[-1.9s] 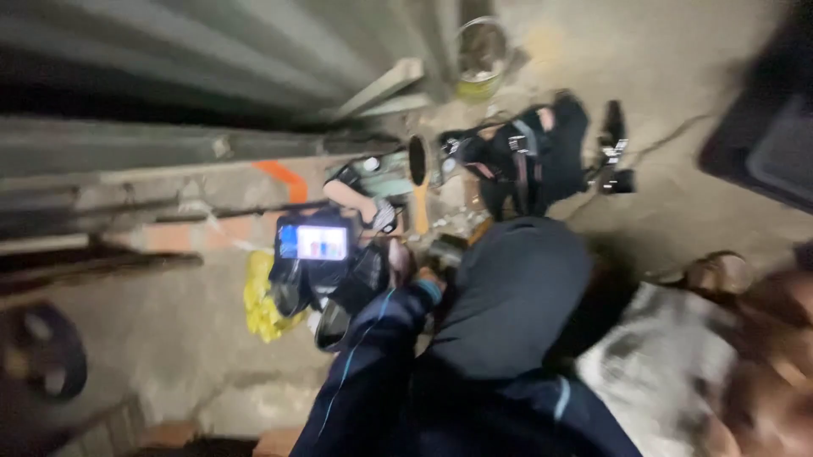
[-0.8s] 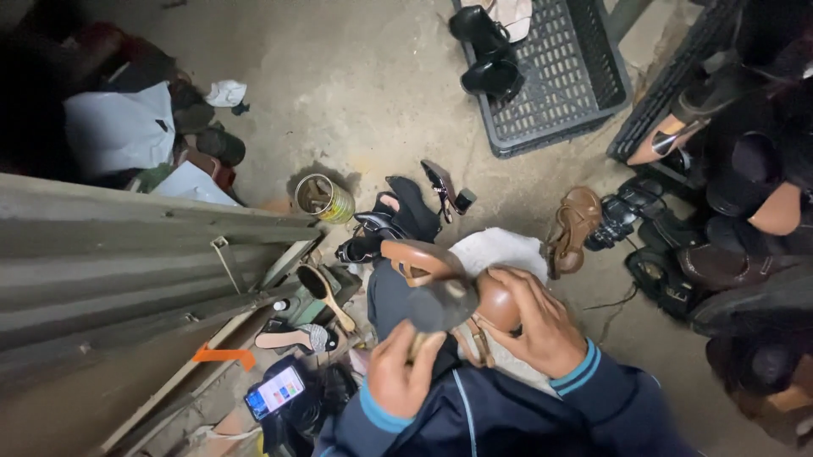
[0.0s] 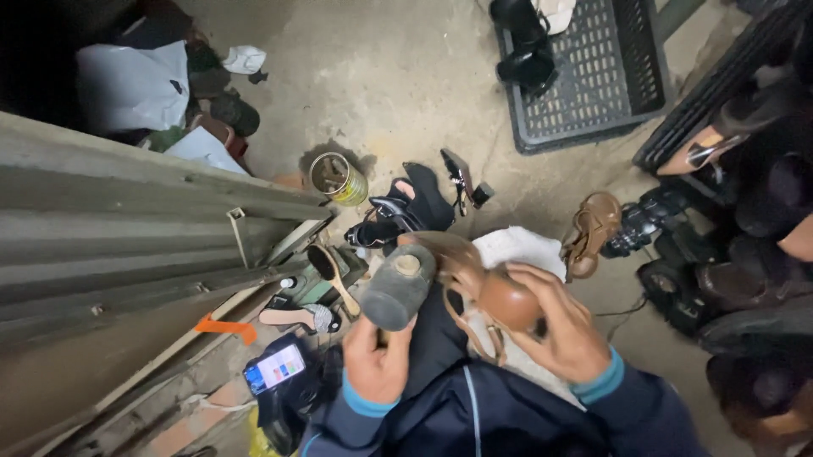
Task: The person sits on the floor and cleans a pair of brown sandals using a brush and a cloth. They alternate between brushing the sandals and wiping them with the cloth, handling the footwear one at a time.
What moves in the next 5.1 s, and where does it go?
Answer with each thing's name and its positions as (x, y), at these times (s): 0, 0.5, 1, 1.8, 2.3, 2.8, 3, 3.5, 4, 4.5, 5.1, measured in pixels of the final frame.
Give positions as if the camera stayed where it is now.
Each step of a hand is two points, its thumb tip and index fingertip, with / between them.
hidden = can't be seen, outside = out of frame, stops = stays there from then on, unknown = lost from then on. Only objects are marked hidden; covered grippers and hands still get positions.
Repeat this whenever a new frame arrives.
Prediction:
brown strappy heeled sandal: (480, 286) (538, 283) (545, 273) (564, 270) (539, 271) (536, 279) (545, 281) (585, 298) (584, 269) (586, 289) (582, 311)
rubber mallet with wooden handle: (394, 302) (481, 291) (504, 300) (494, 267) (501, 263) (486, 266) (480, 260) (497, 287) (516, 301) (515, 295) (515, 303)
left hand: (405, 317)/(402, 307) (472, 308)/(471, 314) (503, 310)/(495, 282) (494, 296)/(482, 263) (499, 285)/(489, 265) (479, 281)/(482, 274) (482, 279)/(485, 261) (495, 308)/(493, 282) (516, 328)/(511, 327) (506, 324)/(502, 336) (504, 327)/(512, 320)
right hand: (505, 331)/(513, 277) (545, 372)/(579, 308) (539, 318)/(566, 270) (546, 305)/(576, 229) (506, 295)/(549, 229) (524, 317)/(545, 243) (523, 314)/(544, 240) (649, 315)/(674, 291) (618, 211)/(628, 188) (586, 232)/(595, 200) (591, 240)/(589, 216)

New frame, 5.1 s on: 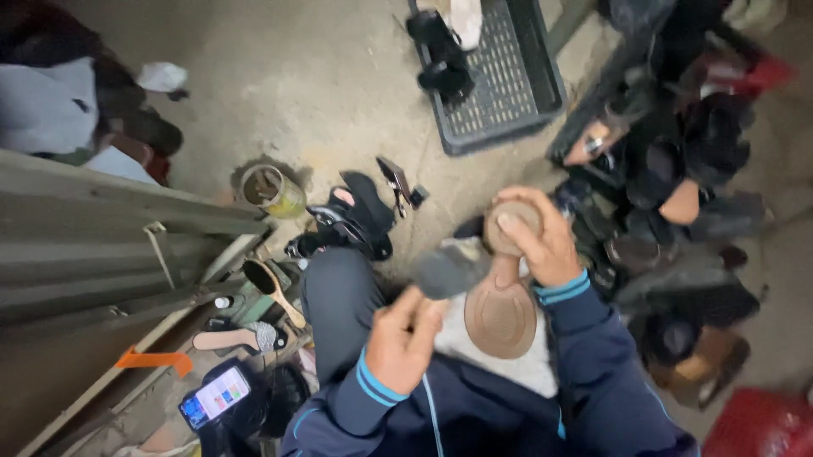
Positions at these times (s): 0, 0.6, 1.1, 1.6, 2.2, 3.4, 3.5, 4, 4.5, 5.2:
brown strappy heeled sandal: (504, 279) (508, 275) (509, 282) (509, 287) (515, 286) (496, 251) (483, 254) (471, 245) (474, 251) (453, 235)
rubber mallet with wooden handle: (445, 279) (435, 271) (440, 267) (435, 232) (457, 268) (455, 289) (443, 280) (436, 268) (430, 255) (411, 235)
left hand: (437, 302)/(444, 296) (438, 302)/(435, 298) (436, 291)/(441, 290) (442, 253)/(451, 255) (449, 287)/(453, 290) (458, 309)/(448, 315) (446, 304)/(442, 307) (439, 292)/(429, 301) (430, 276)/(426, 292) (429, 258)/(421, 281)
right hand: (505, 214)/(502, 194) (512, 217)/(504, 201) (522, 218)/(514, 205) (531, 219)/(516, 201) (534, 222)/(526, 206) (487, 308)/(530, 270) (477, 304)/(522, 262) (473, 303)/(511, 267) (473, 291)/(505, 237) (451, 276)/(475, 225)

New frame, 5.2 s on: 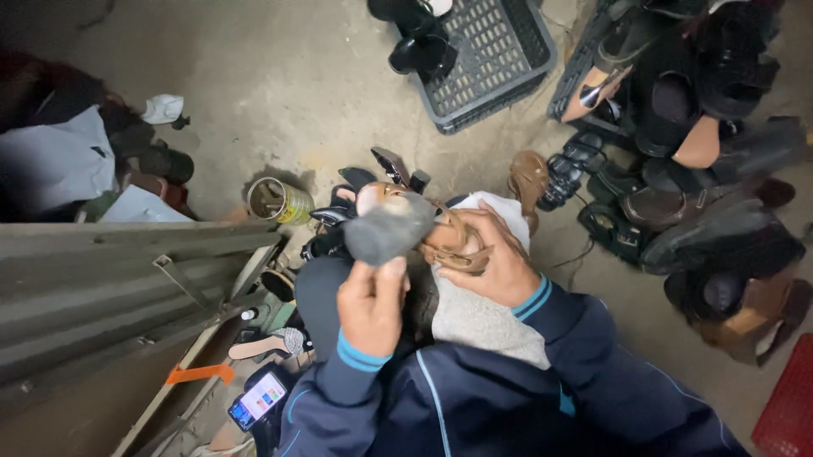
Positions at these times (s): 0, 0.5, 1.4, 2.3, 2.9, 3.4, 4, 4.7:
brown strappy heeled sandal: (434, 231) (408, 221) (421, 228) (492, 235) (501, 259) (503, 268) (493, 267) (476, 252)
rubber mallet with wooden handle: (386, 240) (437, 250) (469, 306) (440, 265) (431, 253) (432, 244) (456, 244) (437, 248)
left hand: (406, 260)/(403, 284) (434, 275)/(424, 275) (453, 321)/(452, 311) (434, 289)/(429, 285) (425, 271)/(419, 260) (430, 262)/(421, 269) (448, 271)/(440, 248) (434, 277)/(430, 250)
right hand: (439, 272)/(455, 217) (443, 270)/(451, 214) (460, 261)/(477, 211) (498, 296)/(535, 246) (514, 312)/(537, 259) (529, 320)/(538, 263) (506, 312)/(529, 261) (488, 305)/(512, 247)

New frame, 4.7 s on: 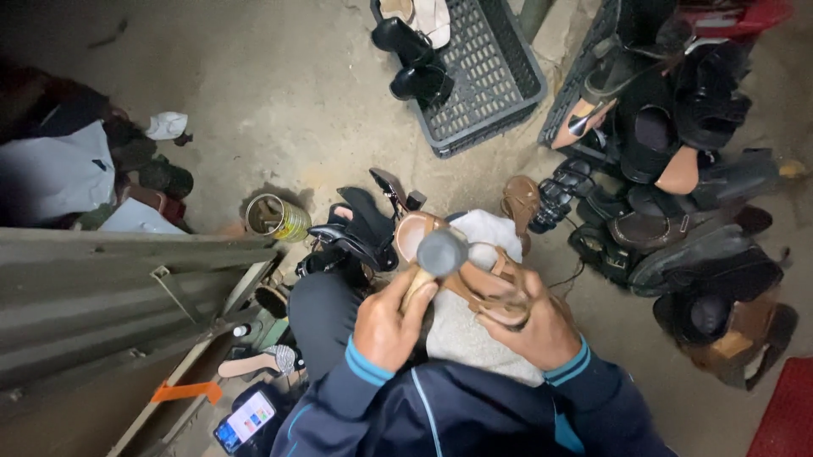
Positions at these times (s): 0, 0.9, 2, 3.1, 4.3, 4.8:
brown strappy heeled sandal: (470, 269) (469, 264) (485, 257) (460, 257) (452, 253) (472, 256)
rubber mallet with wooden handle: (433, 263) (400, 281) (296, 327) hidden (282, 378) (282, 378)
yellow wooden shoe brush: (271, 302) (271, 302) (271, 302) (269, 305) (448, 301) (408, 256)
left hand: (430, 291)/(426, 265) (429, 307)/(424, 296) (324, 342)/(325, 343) (300, 332)/(282, 334) (449, 323)/(444, 294) (408, 278)/(394, 246)
right hand: (481, 321)/(505, 265) (482, 321)/(494, 280) (494, 304)/(520, 264) (480, 308)/(505, 264) (475, 312)/(502, 260) (488, 307)/(515, 256)

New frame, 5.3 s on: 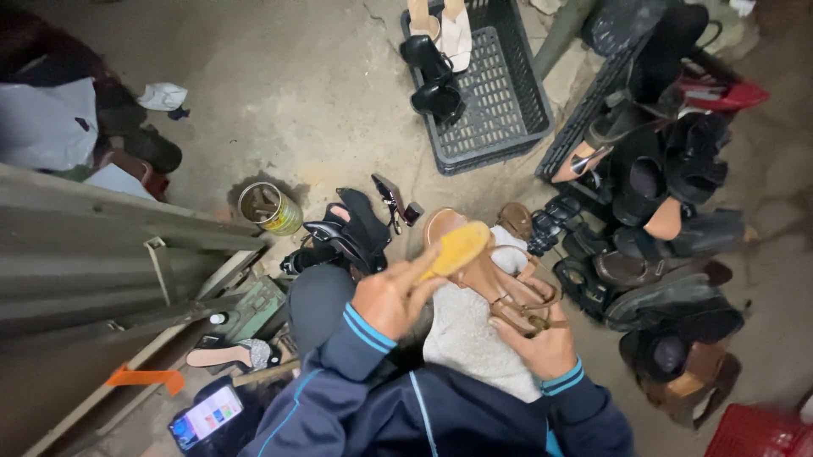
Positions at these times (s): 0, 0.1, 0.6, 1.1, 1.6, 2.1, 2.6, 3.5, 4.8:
brown strappy heeled sandal: (489, 273) (495, 266) (502, 256) (533, 281) (519, 257) (508, 245) (508, 249) (527, 277) (525, 311)
yellow wooden shoe brush: (451, 255) (413, 223) (482, 287) (459, 283) (476, 276) (488, 285) (516, 321) (480, 287) (444, 253)
left hand: (429, 275)/(427, 240) (421, 259)/(411, 227) (456, 306)/(457, 272) (446, 308)/(439, 266) (469, 310)/(462, 268) (483, 327)/(474, 285) (490, 345)/(493, 307) (460, 313)/(454, 273) (440, 295)/(436, 261)
right hand: (495, 323)/(523, 282) (505, 316)/(520, 287) (530, 299)/(512, 280) (565, 319)/(550, 294) (541, 290)/(519, 268) (558, 283)/(513, 264) (544, 288)/(514, 268) (562, 312)/(550, 297) (538, 364)/(576, 310)

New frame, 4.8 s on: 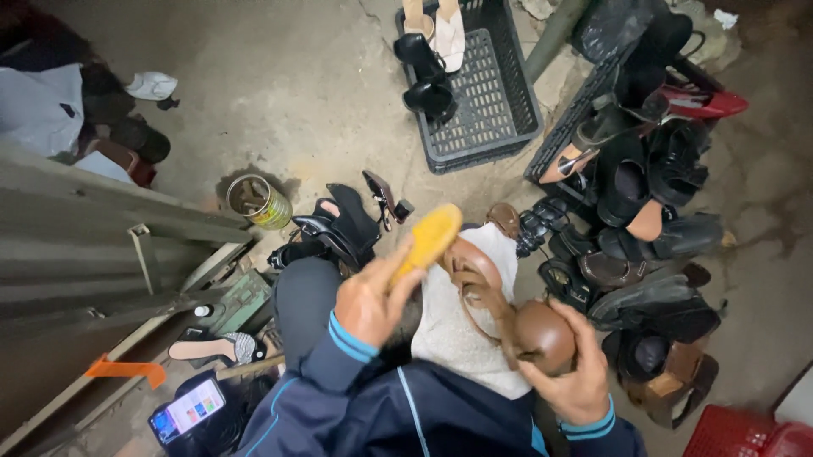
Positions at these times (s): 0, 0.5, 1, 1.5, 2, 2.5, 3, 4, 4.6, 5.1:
brown strappy heeled sandal: (506, 305) (500, 313) (514, 289) (502, 294) (472, 279) (473, 284) (474, 281) (498, 269) (528, 269) (496, 272)
yellow wooden shoe brush: (426, 244) (443, 277) (435, 253) (443, 242) (464, 332) (502, 365) (480, 337) (462, 326) (462, 361) (454, 311)
left hand: (422, 287)/(419, 253) (427, 306)/(420, 269) (419, 284)/(420, 259) (435, 280)/(424, 239) (440, 362)/(445, 314) (463, 384)/(472, 333) (453, 370)/(461, 322) (444, 363)/(441, 314) (437, 389)/(441, 342) (451, 342)/(445, 297)
right hand: (517, 357)/(554, 304) (517, 366)/(553, 309) (531, 342)/(562, 298) (508, 333)/(544, 277) (487, 343)/(518, 286) (490, 346)/(524, 285) (497, 346)/(530, 286) (527, 320)/(507, 278) (569, 283)/(520, 242) (517, 293)/(485, 262)

